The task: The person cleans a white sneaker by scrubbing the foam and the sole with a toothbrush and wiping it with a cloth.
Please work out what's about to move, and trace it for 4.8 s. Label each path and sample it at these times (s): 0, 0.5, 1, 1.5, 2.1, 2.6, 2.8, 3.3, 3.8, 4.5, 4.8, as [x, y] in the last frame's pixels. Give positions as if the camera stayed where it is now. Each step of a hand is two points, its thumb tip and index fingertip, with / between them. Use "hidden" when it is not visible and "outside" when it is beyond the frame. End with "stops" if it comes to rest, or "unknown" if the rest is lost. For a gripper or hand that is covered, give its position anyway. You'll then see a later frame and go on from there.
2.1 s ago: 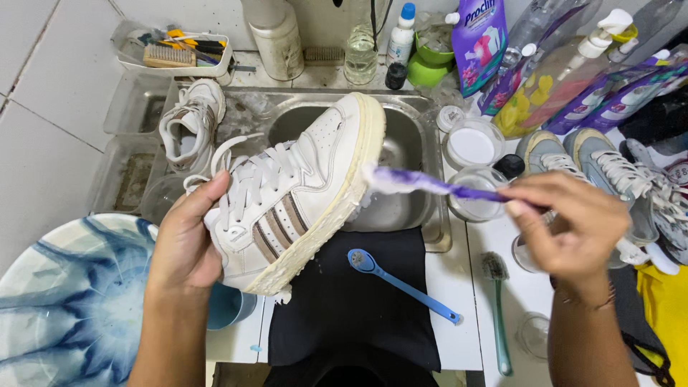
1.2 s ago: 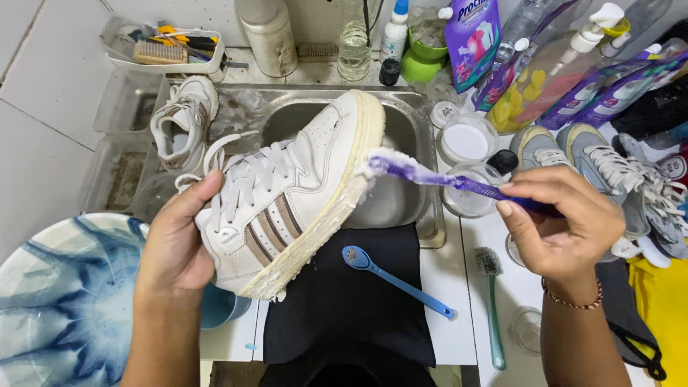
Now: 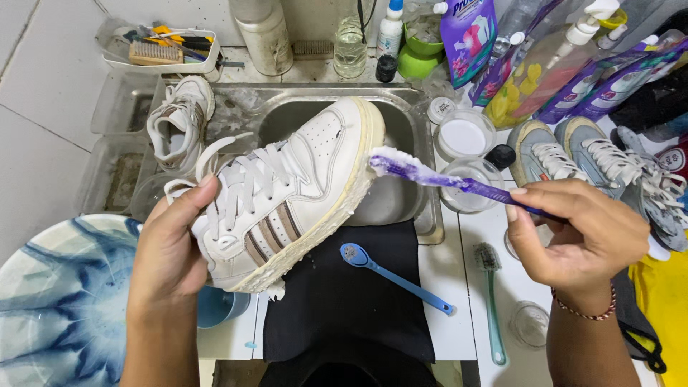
white sneaker with brown stripes: [286, 200] [288, 201] [286, 202] [283, 196] [246, 144] [239, 146] [253, 151] [278, 166] [278, 168] [284, 169] [284, 172]
purple toothbrush: [460, 184] [435, 219] [464, 196] [442, 185] [376, 188] [413, 160] [437, 145] [420, 171] [437, 181] [435, 206] [444, 197]
left hand: [214, 183]/[231, 168] [215, 185]/[235, 176] [213, 184]/[231, 172] [216, 183]/[224, 174] [217, 150]/[219, 129] [201, 157]/[198, 135] [182, 134]/[187, 126] [201, 122]/[215, 125] [200, 122]/[215, 124] [203, 120]/[215, 124] [208, 127]/[211, 142]
right hand: [511, 199]/[519, 195] [489, 225]/[486, 222] [503, 208]/[510, 200] [473, 202]/[478, 190] [380, 190]/[387, 197] [433, 179]/[433, 174] [458, 177]/[457, 166] [436, 195]/[443, 180] [456, 197]/[468, 193] [459, 213]/[463, 211] [468, 205]/[475, 204]

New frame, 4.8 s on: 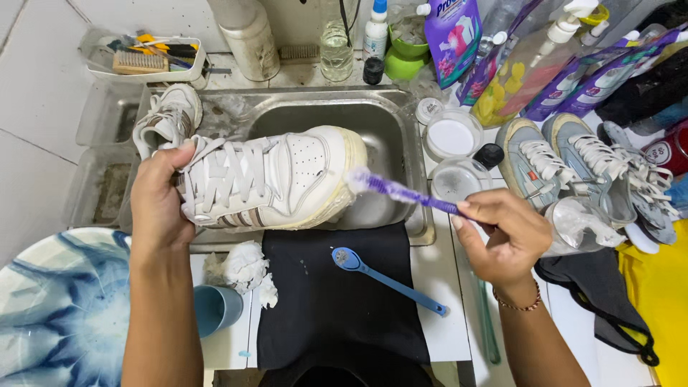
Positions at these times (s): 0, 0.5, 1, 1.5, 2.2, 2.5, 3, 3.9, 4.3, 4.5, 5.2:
white sneaker with brown stripes: [269, 181] [262, 166] [258, 163] [251, 164] [259, 165] [259, 164] [262, 159] [231, 152] [216, 115] [201, 115] [206, 111]
purple toothbrush: [427, 201] [425, 193] [410, 164] [417, 181] [399, 184] [405, 183] [390, 194] [404, 192] [378, 185] [374, 175] [401, 174]
left hand: [189, 139]/[192, 154] [180, 160]/[167, 184] [183, 190]/[185, 194] [179, 198]/[178, 224] [183, 194]/[187, 191] [183, 193]/[170, 232] [177, 197]/[183, 222] [149, 173]/[153, 173] [146, 147]/[161, 117] [115, 142]/[133, 111] [143, 149]/[139, 127]
right hand: [450, 208]/[457, 206] [446, 214]/[448, 214] [423, 199]/[429, 193] [439, 219]/[443, 210] [414, 221]/[417, 212] [417, 222]/[425, 215] [392, 234]/[401, 222] [421, 219]/[423, 211] [379, 196]/[389, 199] [389, 184]/[388, 190] [426, 187]/[425, 185]

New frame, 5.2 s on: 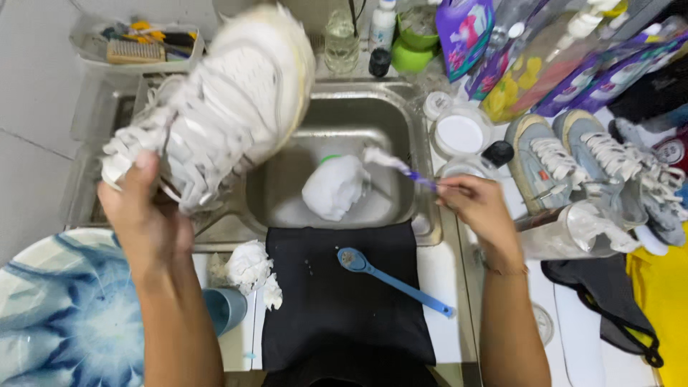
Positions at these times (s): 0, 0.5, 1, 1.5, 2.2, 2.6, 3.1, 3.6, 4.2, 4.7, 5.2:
white sneaker with brown stripes: [215, 113] [253, 173] [227, 202] [228, 205] [198, 202] [176, 213] [177, 208] [208, 198] [191, 206] [191, 205] [206, 215]
purple toothbrush: [414, 175] [450, 173] [466, 194] [458, 214] [423, 184] [376, 194] [381, 196] [424, 156] [386, 166] [410, 168] [407, 187]
left hand: [150, 155]/[144, 130] [192, 193]/[175, 178] [213, 241]/[190, 257] [213, 254]/[204, 264] [185, 251]/[176, 256] [164, 266]/[154, 279] [167, 252]/[164, 259] [215, 228]/[195, 234] [193, 235]/[168, 248] [191, 234]/[174, 258] [207, 242]/[186, 263]
right hand: [440, 189]/[439, 186] [482, 203]/[489, 190] [502, 221]/[504, 208] [489, 235]/[492, 225] [437, 194]/[430, 187] [382, 196]/[393, 198] [393, 195]/[389, 201] [461, 177]/[458, 165] [402, 173]/[400, 175] [440, 180]/[432, 172] [441, 205]/[437, 193]

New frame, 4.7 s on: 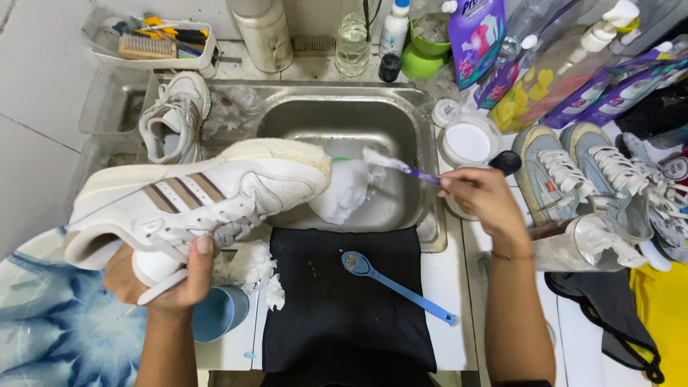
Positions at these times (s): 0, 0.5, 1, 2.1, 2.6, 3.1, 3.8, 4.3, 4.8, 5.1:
white sneaker with brown stripes: [196, 202] [211, 213] [211, 215] [213, 210] [223, 210] [220, 205] [227, 200] stops
purple toothbrush: [415, 173] [415, 193] [442, 183] [444, 203] [428, 202] [429, 207] [428, 206] [429, 202] [419, 209] [426, 204]
left hand: [195, 232]/[177, 255] [211, 240]/[189, 261] [212, 240]/[188, 261] [219, 233]/[190, 250] [227, 230]/[196, 245] [229, 226]/[197, 238] [224, 236]/[204, 249] [223, 234]/[205, 244] [217, 236]/[207, 251] [215, 236]/[204, 244]
right hand: [445, 186]/[437, 177] [449, 212]/[445, 200] [482, 206]/[486, 194] [481, 222]/[480, 219] [457, 218]/[457, 211] [456, 226]/[457, 216] [446, 229]/[454, 217] [452, 223]/[455, 212] [448, 229]/[440, 217] [454, 227]/[451, 215]

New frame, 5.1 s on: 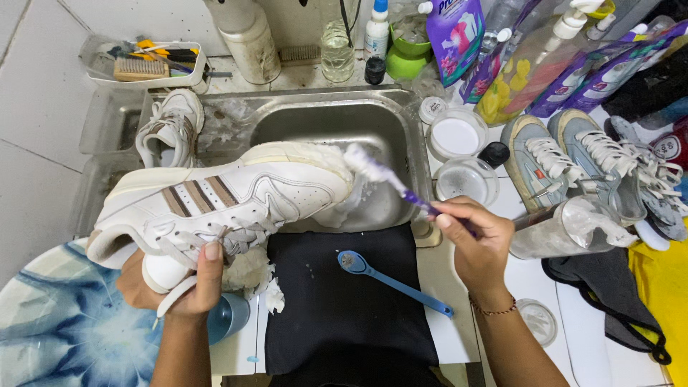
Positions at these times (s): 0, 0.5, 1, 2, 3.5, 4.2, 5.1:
white sneaker with brown stripes: [215, 204] [206, 216] [208, 215] [218, 212] [216, 210] [236, 147] [181, 109]
purple toothbrush: [410, 196] [415, 191] [402, 187] [396, 184] [385, 189] [503, 109] [369, 199]
left hand: [207, 240]/[198, 248] [210, 248]/[195, 266] [210, 242]/[191, 258] [215, 239]/[191, 250] [224, 234]/[190, 240] [188, 170]/[174, 161] [76, 161]/[143, 69]
right hand: [438, 216]/[434, 205] [443, 210]/[443, 202] [432, 199]/[431, 194] [431, 197]/[425, 190] [415, 204]/[410, 199] [518, 153]/[522, 134] [380, 200]/[381, 209]

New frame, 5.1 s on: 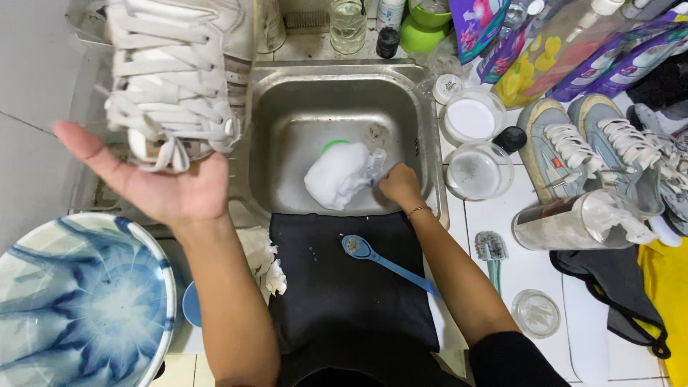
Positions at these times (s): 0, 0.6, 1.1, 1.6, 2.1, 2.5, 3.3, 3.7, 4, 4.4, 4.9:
white sneaker with brown stripes: [181, 75] [180, 137] [186, 160] [179, 169] [186, 175] [189, 177] [225, 183] [223, 181] [222, 179] [222, 178] [223, 184]
purple toothbrush: [376, 181] [437, 145] [401, 111] [383, 136] [393, 128] [391, 162] [379, 155] [396, 158] [408, 159] [421, 160] [428, 161]
left hand: [61, 132]/[136, 25] [177, 172]/[160, 140] [231, 175]/[226, 178] [220, 181]/[212, 179] [228, 191]/[223, 196] [232, 195]/[226, 212] [263, 216]/[244, 231] [268, 221]/[263, 230] [270, 224]/[265, 226] [272, 227]/[268, 220] [269, 241]/[266, 233]
right hand: [388, 182]/[388, 191] [468, 163]/[461, 158] [433, 126]/[427, 120] [407, 148]/[403, 141] [421, 141]/[415, 134] [400, 168]/[395, 162] [407, 169]/[404, 160] [440, 169]/[426, 174] [454, 170]/[441, 178] [472, 172]/[449, 183] [461, 180]/[461, 163]

